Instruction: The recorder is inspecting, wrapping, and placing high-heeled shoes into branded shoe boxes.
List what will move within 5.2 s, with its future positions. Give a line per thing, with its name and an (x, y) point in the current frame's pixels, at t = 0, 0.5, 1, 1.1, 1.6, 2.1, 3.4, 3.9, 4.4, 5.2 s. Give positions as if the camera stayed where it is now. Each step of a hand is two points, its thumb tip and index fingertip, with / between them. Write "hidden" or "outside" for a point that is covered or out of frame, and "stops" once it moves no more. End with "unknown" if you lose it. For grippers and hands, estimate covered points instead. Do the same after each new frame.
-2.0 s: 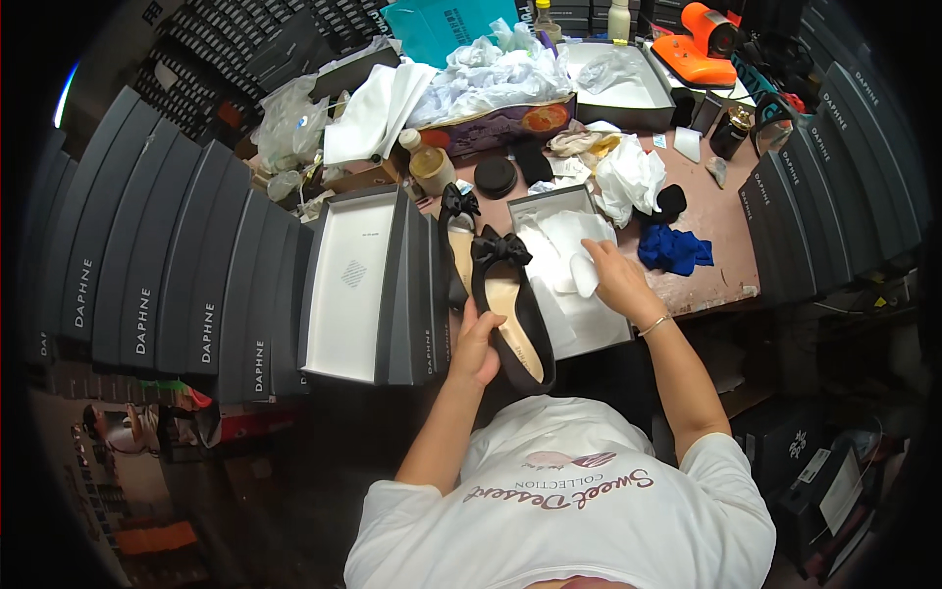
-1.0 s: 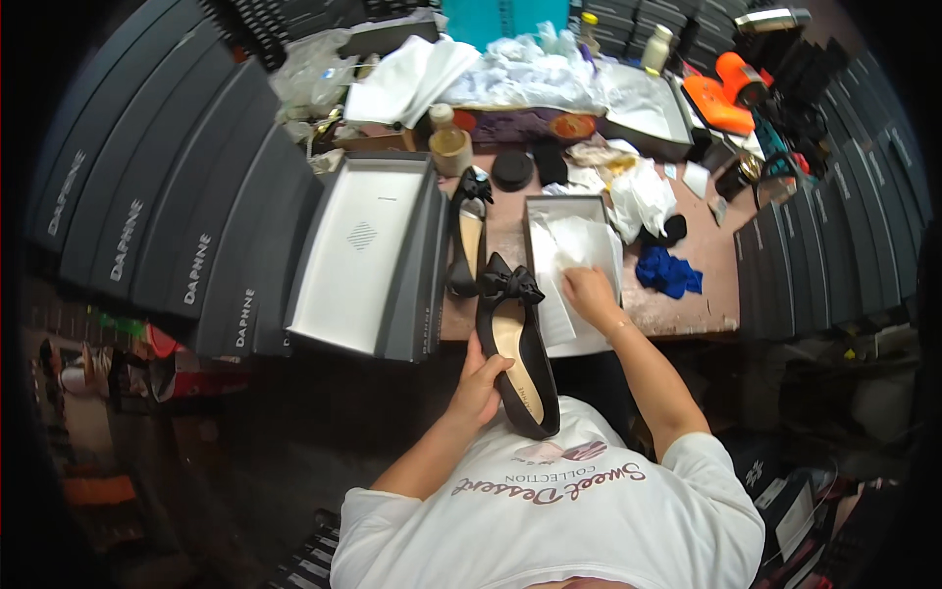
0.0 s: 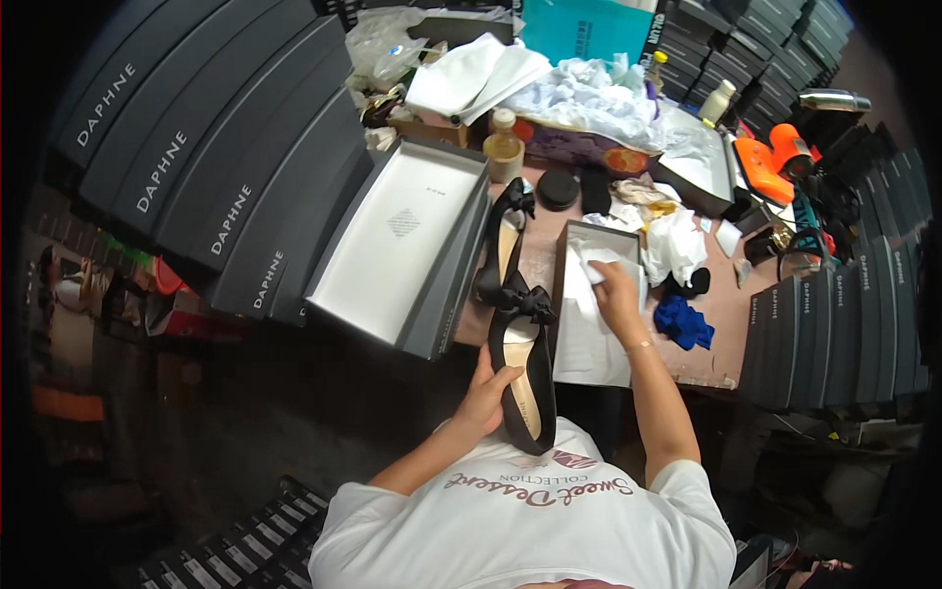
black high-heeled shoe with bow: (521, 361) (530, 379) (529, 372) (520, 372) (533, 373) (539, 378) (512, 423) (518, 428) stops
crumpled tissue paper ball: (613, 308) (613, 308) (613, 308) (602, 314) (538, 350) (539, 352) hidden hidden hidden hidden
left hand: (521, 370)/(507, 331) (530, 382)/(507, 338) (527, 386)/(516, 345) (523, 380)/(511, 344) (529, 384)/(514, 341) (534, 393)/(518, 342) (526, 417)/(537, 366) (552, 395)/(542, 384) (548, 390)/(546, 384) (543, 387)/(540, 383)
right hand: (588, 291)/(588, 273) (532, 325)/(516, 282) (546, 331)/(561, 274) (581, 310)/(587, 271) (543, 367)/(546, 342) (545, 365)/(544, 355) (535, 431)/(524, 427) (539, 443)/(538, 436) (552, 438)/(563, 437) (578, 426)/(582, 436)

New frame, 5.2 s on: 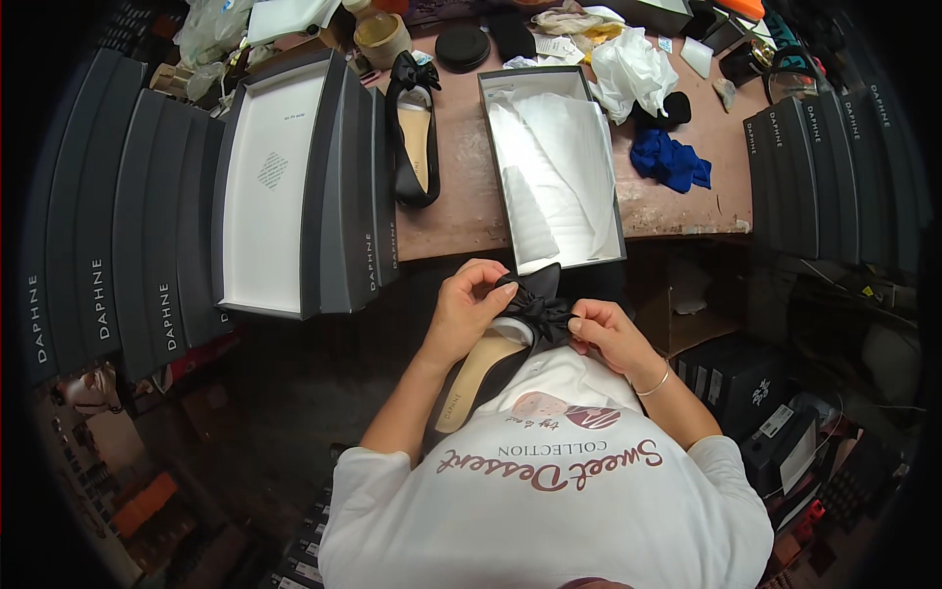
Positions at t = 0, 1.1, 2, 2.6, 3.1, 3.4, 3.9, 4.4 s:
right hand: (569, 323)/(579, 333) (561, 338)/(573, 335) (554, 326)/(570, 319) (562, 319)/(575, 318) (537, 290)/(526, 266) (522, 295)/(522, 276) (512, 278)/(507, 267) (553, 323)/(564, 316)

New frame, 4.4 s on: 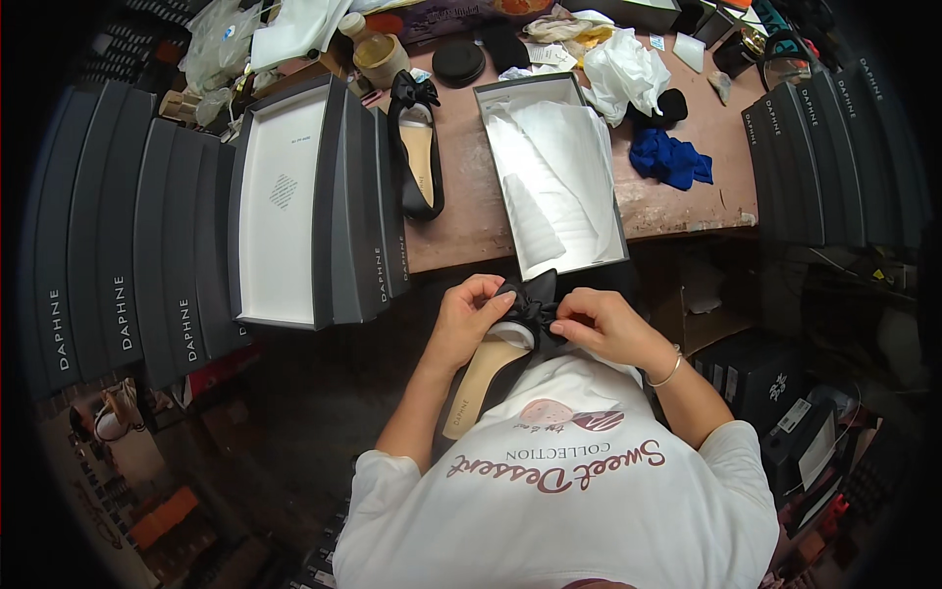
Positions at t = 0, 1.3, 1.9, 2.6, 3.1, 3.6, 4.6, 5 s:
black high-heeled shoe with bow: (496, 353) (473, 271) (543, 187) (550, 183) stops
black high-heeled shoe with bow: (417, 144) (417, 144) (424, 144) (472, 354) (481, 363) stops
left hand: (506, 295)/(503, 300) (469, 231)/(436, 184) (416, 197)/(395, 166) (471, 318)/(452, 305) (492, 307)/(479, 299) (494, 294)/(487, 293) (485, 284)/(475, 289) (480, 281)/(479, 266)
right hand: (557, 327)/(569, 320) (505, 325)/(506, 258) (559, 219)/(571, 184) (487, 354)/(485, 311) (500, 378)/(490, 333) (546, 311)/(547, 309) (534, 336)/(547, 349) (548, 325)/(550, 327)

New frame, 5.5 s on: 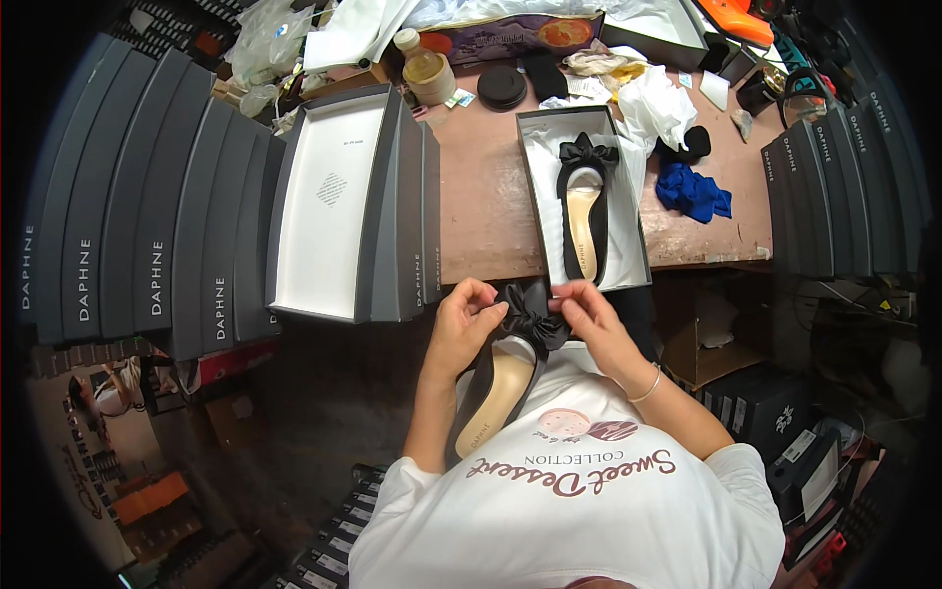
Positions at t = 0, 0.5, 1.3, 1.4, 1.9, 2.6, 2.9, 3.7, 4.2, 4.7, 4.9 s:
black high-heeled shoe with bow: (503, 368) (499, 372) (498, 375) (501, 370) (487, 327) (506, 329) (494, 309) (498, 258) (508, 254) (487, 277) (509, 312)
black polishing pad: (545, 77) (545, 77) (545, 77) (545, 77) (545, 77) (545, 77) (545, 77) (545, 77) (536, 72) (501, 135) (510, 253)
left hand: (505, 307)/(492, 304) (500, 305)/(500, 297) (502, 285)/(496, 263) (494, 287)/(484, 258) (495, 383)/(470, 308) (459, 262)/(528, 259) (463, 223)/(534, 228) (460, 192)/(513, 189) (467, 200)/(513, 188) (444, 219)/(496, 202) (477, 245)/(521, 234)
right hand: (561, 304)/(554, 290) (529, 314)/(528, 265) (525, 322)/(529, 267) (529, 322)/(529, 273) (547, 302)/(521, 279) (566, 253)/(543, 251) (540, 231)/(529, 218) (702, 178)/(704, 157) (543, 78)/(534, 48) (514, 140)/(488, 116) (506, 270)/(504, 256)

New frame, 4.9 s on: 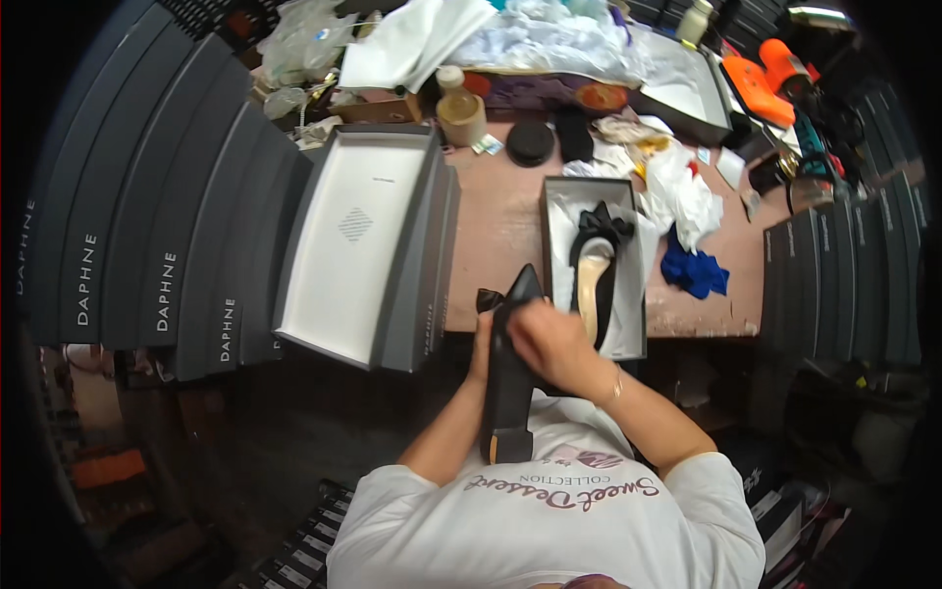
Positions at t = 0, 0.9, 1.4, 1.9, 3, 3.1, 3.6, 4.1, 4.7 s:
black high-heeled shoe with bow: (595, 272) (595, 272) (595, 272) (595, 272) (595, 272) (595, 272) (596, 269) (574, 288) (523, 316)
black high-heeled shoe with bow: (509, 368) (499, 387) (502, 388) (503, 318) (531, 306) (519, 307) (525, 225) stops
black polishing pad: (518, 312) (519, 398) (519, 444) (548, 359) (541, 367) (562, 328) (606, 359) (641, 309) (552, 138)
left hand: (490, 302)/(532, 296) (472, 330)/(517, 317) (477, 328)/(524, 319) (510, 329)/(526, 326) (504, 300)/(559, 302) (499, 306)/(543, 297) (605, 318)/(586, 303) (542, 318)/(564, 289) (510, 335)/(536, 308)
right hand: (516, 333)/(517, 320) (507, 392)/(507, 387) (520, 456)/(507, 450) (558, 384)/(551, 364) (576, 386)/(565, 374) (575, 368)/(568, 345) (621, 377)/(616, 357) (652, 320)/(651, 295) (553, 140)/(549, 120)

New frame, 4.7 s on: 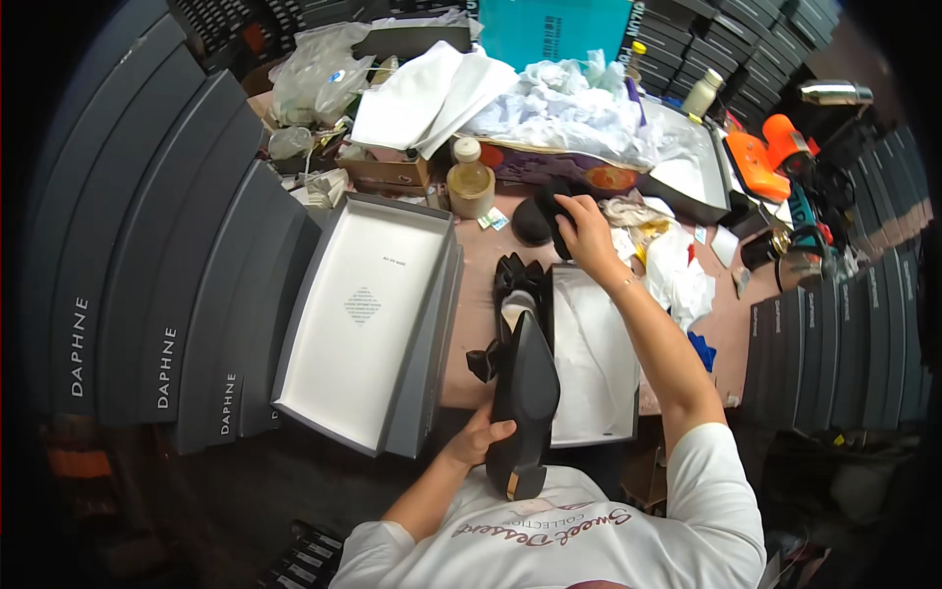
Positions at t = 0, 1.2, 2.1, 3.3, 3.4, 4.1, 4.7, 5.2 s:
black high-heeled shoe with bow: (521, 402) (511, 446) (500, 440) (529, 348) (581, 338) (443, 454) (484, 383) (505, 382)
black polishing pad: (555, 216) hidden hidden (589, 455) (595, 407) (501, 428) hidden hidden
left hand: (509, 422)/(532, 392) (513, 482)/(522, 447) (475, 444)/(515, 429) (554, 377)/(556, 349) (586, 389)/(570, 347) (500, 437)/(527, 425) (492, 401)/(515, 393) (486, 385)/(503, 375)
right hand: (558, 222)/(556, 202) (509, 452)/(524, 451) (526, 489)/(515, 481) (586, 463)/(582, 438) (600, 431)/(608, 396) (545, 463)/(522, 443) (549, 451)/(546, 431) (544, 445)/(538, 427)

